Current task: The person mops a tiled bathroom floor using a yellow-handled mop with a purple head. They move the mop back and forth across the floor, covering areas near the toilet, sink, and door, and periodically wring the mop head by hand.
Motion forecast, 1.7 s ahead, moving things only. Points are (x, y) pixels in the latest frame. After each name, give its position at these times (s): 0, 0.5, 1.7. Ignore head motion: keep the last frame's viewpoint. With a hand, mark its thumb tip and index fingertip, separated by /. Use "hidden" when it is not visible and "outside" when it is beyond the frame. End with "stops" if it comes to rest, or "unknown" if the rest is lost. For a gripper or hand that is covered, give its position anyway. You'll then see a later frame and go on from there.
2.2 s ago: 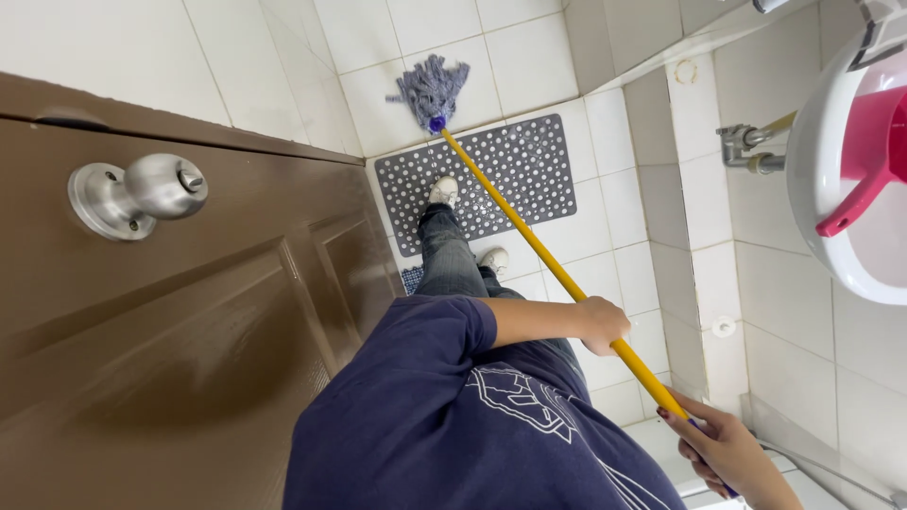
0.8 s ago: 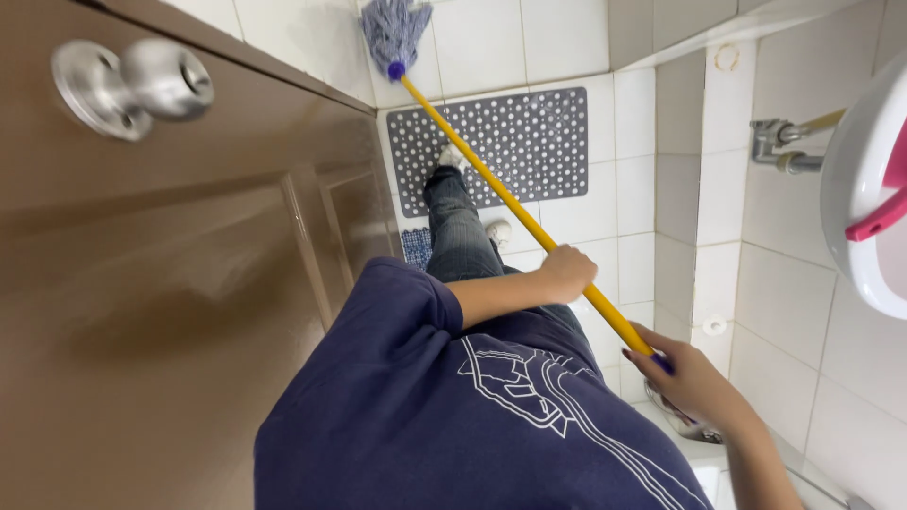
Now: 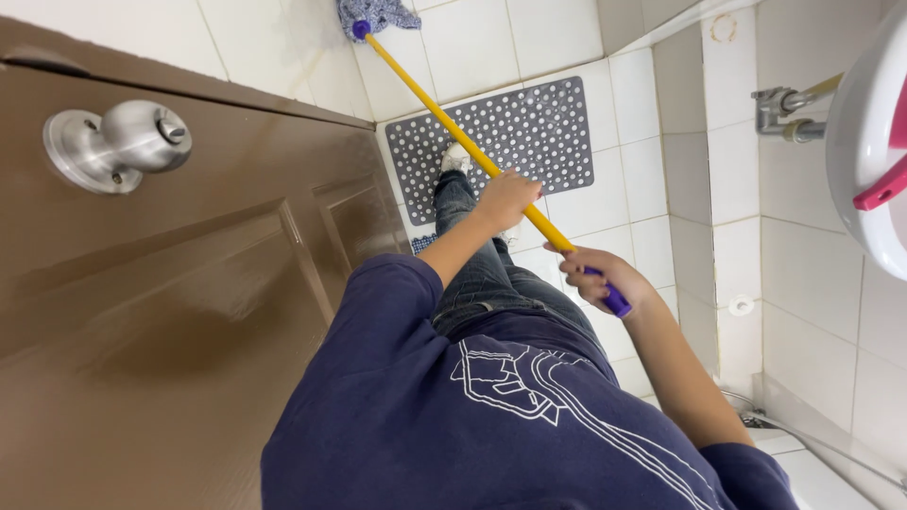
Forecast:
yellow-handled mop with purple head: (461, 137) (555, 175) (468, 116)
left hand: (533, 198)/(531, 200) (612, 249)/(607, 252) (518, 203)/(518, 194)
right hand: (569, 259)/(550, 251) (650, 348)/(636, 340) (535, 275)/(529, 247)

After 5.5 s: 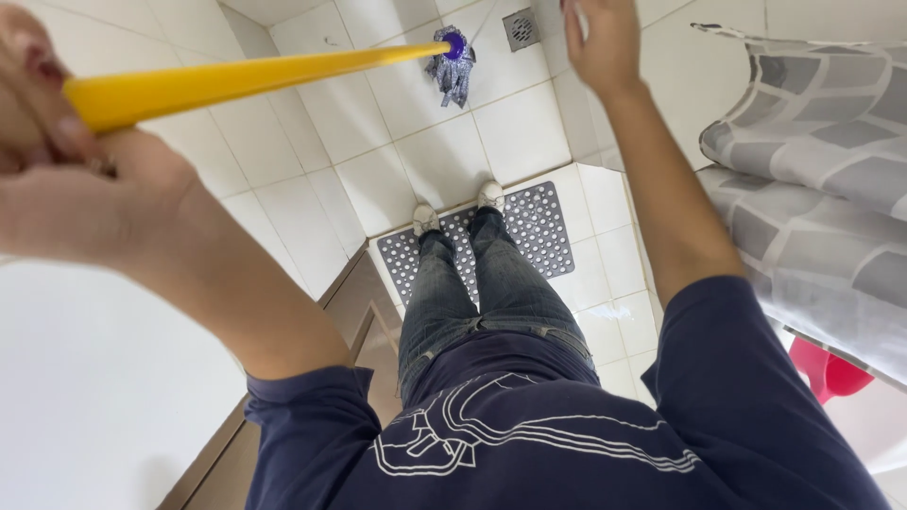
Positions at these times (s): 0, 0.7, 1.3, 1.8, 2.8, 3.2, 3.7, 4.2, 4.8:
yellow-handled mop with purple head: (319, 65) (325, 41) (312, 72) (394, 100) (367, 123) (356, 99) (363, 107) (408, 104) (400, 142)
left hand: outside/(30, 189) (101, 40)/(140, 36) (76, 93)/(19, 53) (306, 151)/(337, 170) (290, 173)/(325, 186) (212, 198)/(260, 214) (259, 147)/(300, 180) (374, 142)/(389, 157) (370, 173)/(390, 191)

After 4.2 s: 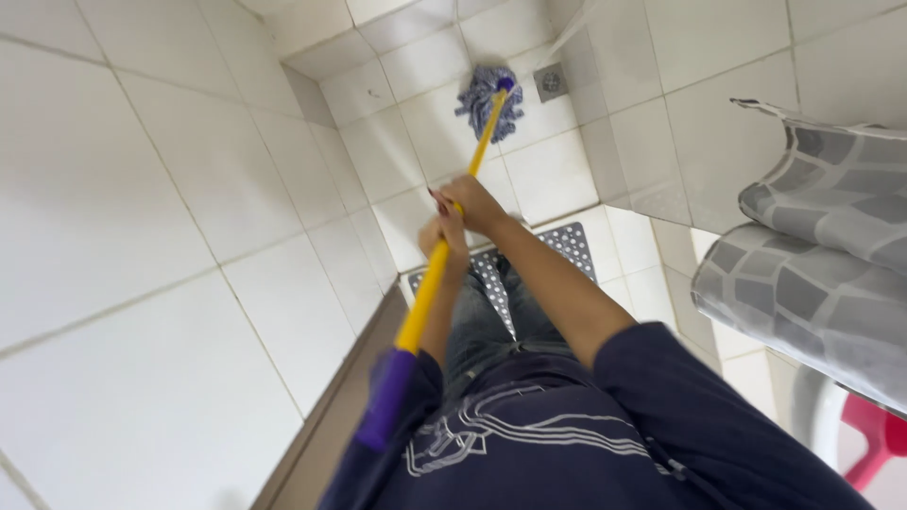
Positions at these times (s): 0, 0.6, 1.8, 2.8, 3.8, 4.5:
yellow-handled mop with purple head: (472, 170) (465, 203) (416, 171) (420, 136) (417, 121) (434, 103)
left hand: (444, 205)/(455, 217) (442, 233)/(457, 248) (374, 153)/(388, 168) (347, 82)/(363, 109) (249, 34)/(264, 49) (340, 59)/(348, 88)
right hand: (431, 204)/(445, 205) (421, 236)/(434, 236) (500, 258)/(511, 231) (537, 240)/(545, 228) (570, 228)/(575, 220) (557, 215)/(561, 206)

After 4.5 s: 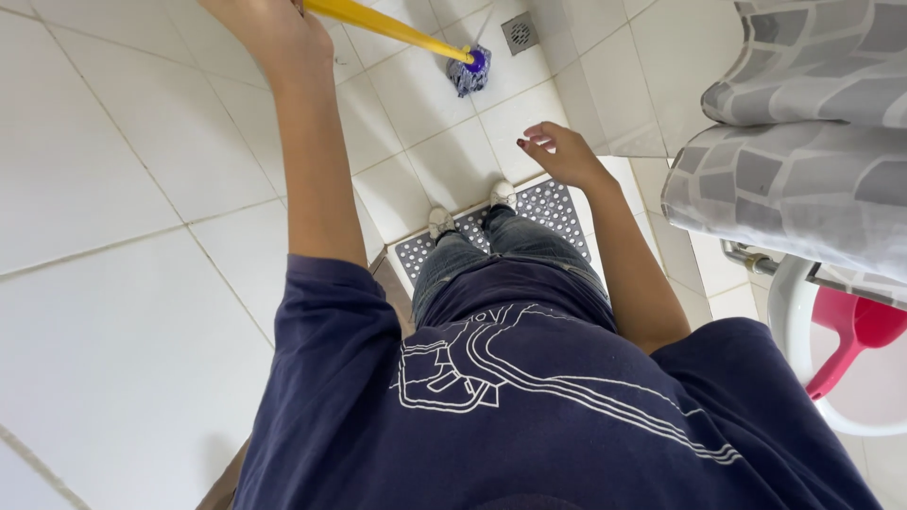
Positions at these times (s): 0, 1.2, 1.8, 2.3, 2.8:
yellow-handled mop with purple head: (376, 21) (393, 107) (390, 110) (373, 121) outside
left hand: outside/(281, 8) (345, 101)/(368, 135) (343, 110)/(369, 143) (326, 106)/(353, 140) (323, 45)/(333, 29)

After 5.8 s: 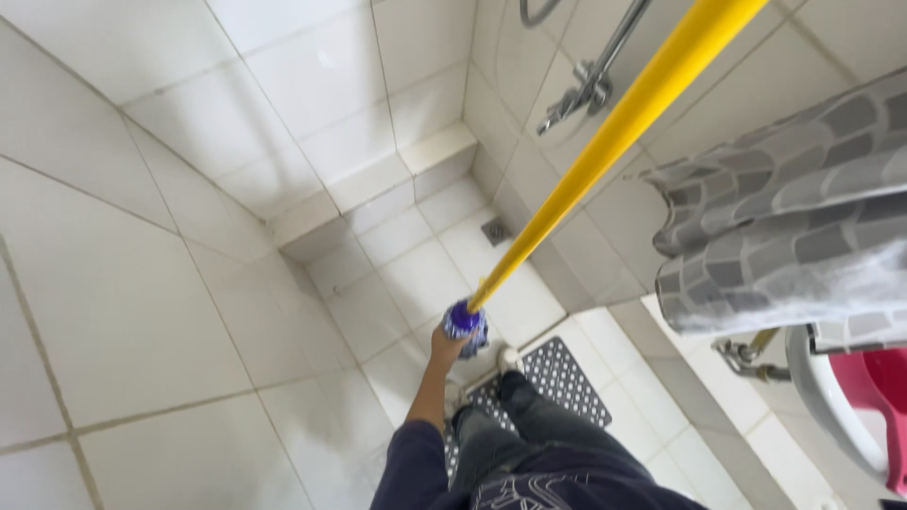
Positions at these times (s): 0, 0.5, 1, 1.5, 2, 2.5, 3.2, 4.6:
yellow-handled mop with purple head: (588, 170) (488, 90) (434, 75) (482, 147) (497, 195) (503, 207) (477, 201) (492, 196)
left hand: (477, 331)/(463, 315) (457, 345)/(438, 335) (459, 296)/(437, 282) (478, 281)/(456, 260) (496, 274)/(464, 249) (487, 340)/(498, 305) (506, 313)/(510, 291) (502, 311)/(505, 299)

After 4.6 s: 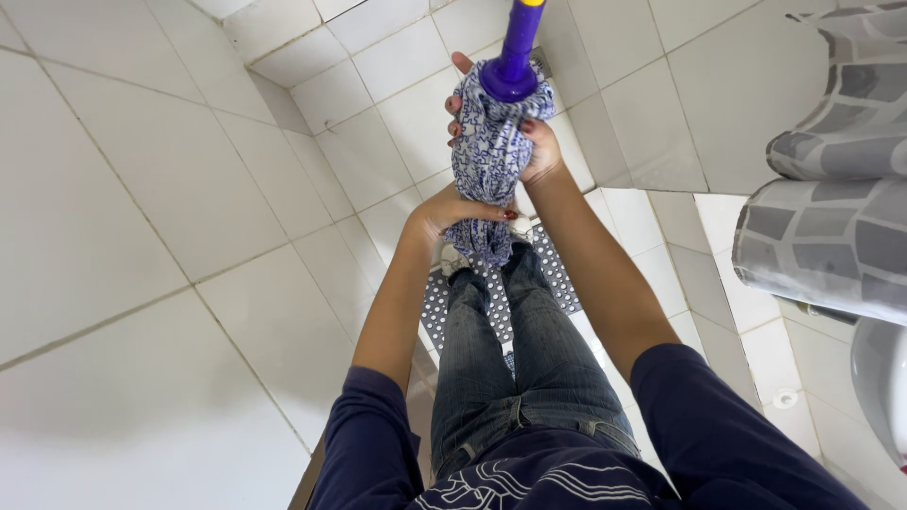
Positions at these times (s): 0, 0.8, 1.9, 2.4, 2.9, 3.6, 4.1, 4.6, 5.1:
yellow-handled mop with purple head: (519, 35) (537, 32) (503, 51) (446, 36) (472, 40) (502, 83) (513, 123) (471, 238) (609, 392)
left hand: (504, 217)/(512, 196) (534, 162)/(509, 158) (536, 186)/(533, 173) (534, 149)/(518, 143) (534, 180)/(515, 162) (503, 270)/(483, 237) (433, 138)/(427, 100) (520, 209)/(496, 233) (687, 415)/(654, 433)
right hand: (525, 127)/(457, 61) (487, 103)/(506, 86) (483, 240)/(477, 215) (481, 191)/(504, 163) (495, 230)/(509, 181) outside/(488, 10) (492, 196)/(489, 209) (508, 301)/(512, 301) (596, 419)/(616, 398)

